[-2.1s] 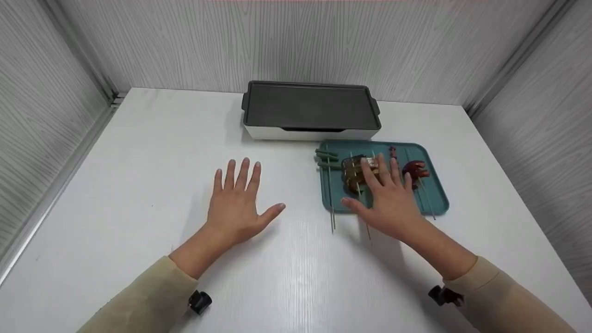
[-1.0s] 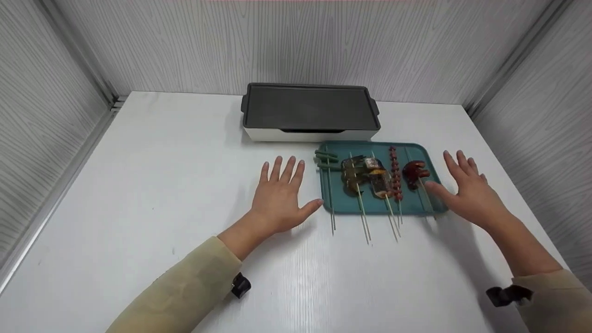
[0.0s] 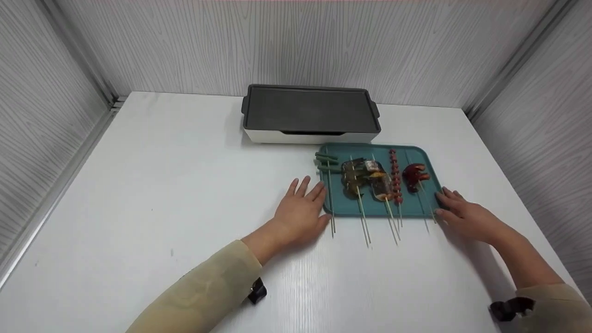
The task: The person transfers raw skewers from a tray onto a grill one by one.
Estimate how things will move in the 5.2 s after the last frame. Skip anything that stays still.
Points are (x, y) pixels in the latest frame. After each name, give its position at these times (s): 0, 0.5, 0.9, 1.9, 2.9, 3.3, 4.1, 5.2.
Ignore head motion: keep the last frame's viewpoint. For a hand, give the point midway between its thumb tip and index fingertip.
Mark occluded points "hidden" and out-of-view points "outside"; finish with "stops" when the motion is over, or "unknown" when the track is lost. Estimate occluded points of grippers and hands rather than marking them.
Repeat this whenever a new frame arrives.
teal tray: (382, 180) (382, 180) (369, 181) (331, 185) stops
green vegetable skewer: (328, 166) (328, 165) (315, 166) (278, 169) stops
shrimp skewer: (354, 179) (355, 179) (341, 180) (305, 182) stops
red octopus skewer: (415, 177) (415, 176) (404, 177) (368, 180) stops
left hand: (324, 197) (324, 197) (310, 198) (269, 203) (269, 202) (268, 202) (268, 199) (273, 220)
right hand: (432, 197) (432, 198) (419, 200) (384, 202) (384, 203) unknown

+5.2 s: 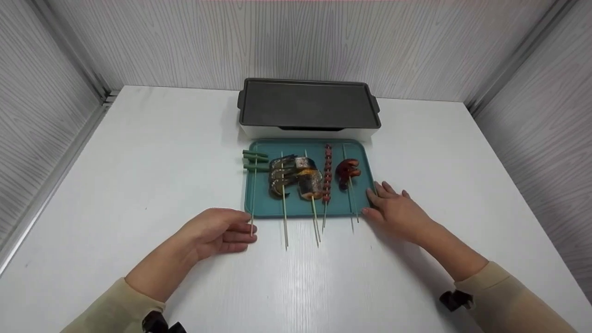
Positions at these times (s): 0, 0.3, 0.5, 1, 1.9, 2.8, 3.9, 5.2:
green vegetable skewer: (256, 163) (256, 163) (256, 163) (255, 163) (250, 159) (249, 117) (258, 88) (259, 95)
left hand: (247, 216) (250, 216) (250, 217) (249, 212) (244, 212) (243, 180) (255, 130) (256, 131)

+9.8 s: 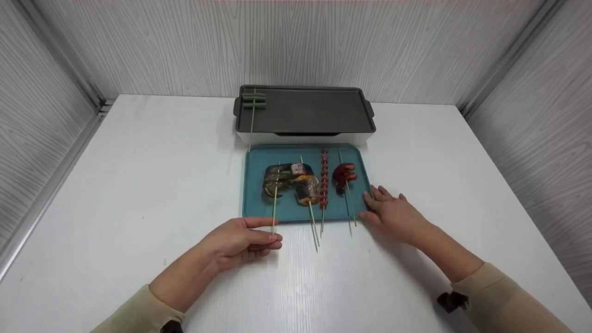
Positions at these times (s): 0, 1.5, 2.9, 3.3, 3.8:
shrimp skewer: (277, 181) (282, 123) (282, 101) stops
left hand: (273, 225) (278, 173) (288, 131) (288, 132) (283, 135)

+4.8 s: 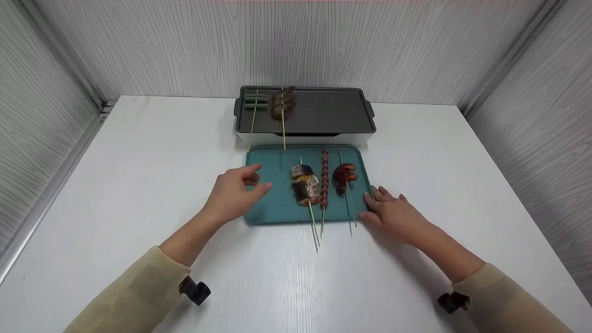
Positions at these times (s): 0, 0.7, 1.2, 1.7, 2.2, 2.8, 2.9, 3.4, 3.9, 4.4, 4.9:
left hand: (262, 171) (258, 196) stops
right hand: (360, 201) (360, 200) (360, 201) (358, 197) (363, 183) (353, 203) (351, 205) (347, 211) stops

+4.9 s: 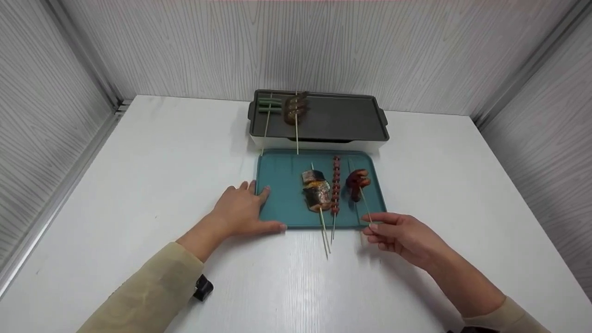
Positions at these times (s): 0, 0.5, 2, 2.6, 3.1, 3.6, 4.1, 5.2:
red octopus skewer: (358, 183) (367, 174) (374, 106) (367, 110) stops
right hand: (362, 218) (374, 215) (372, 136) (366, 133) (365, 134) (365, 137) (369, 158) (344, 217)

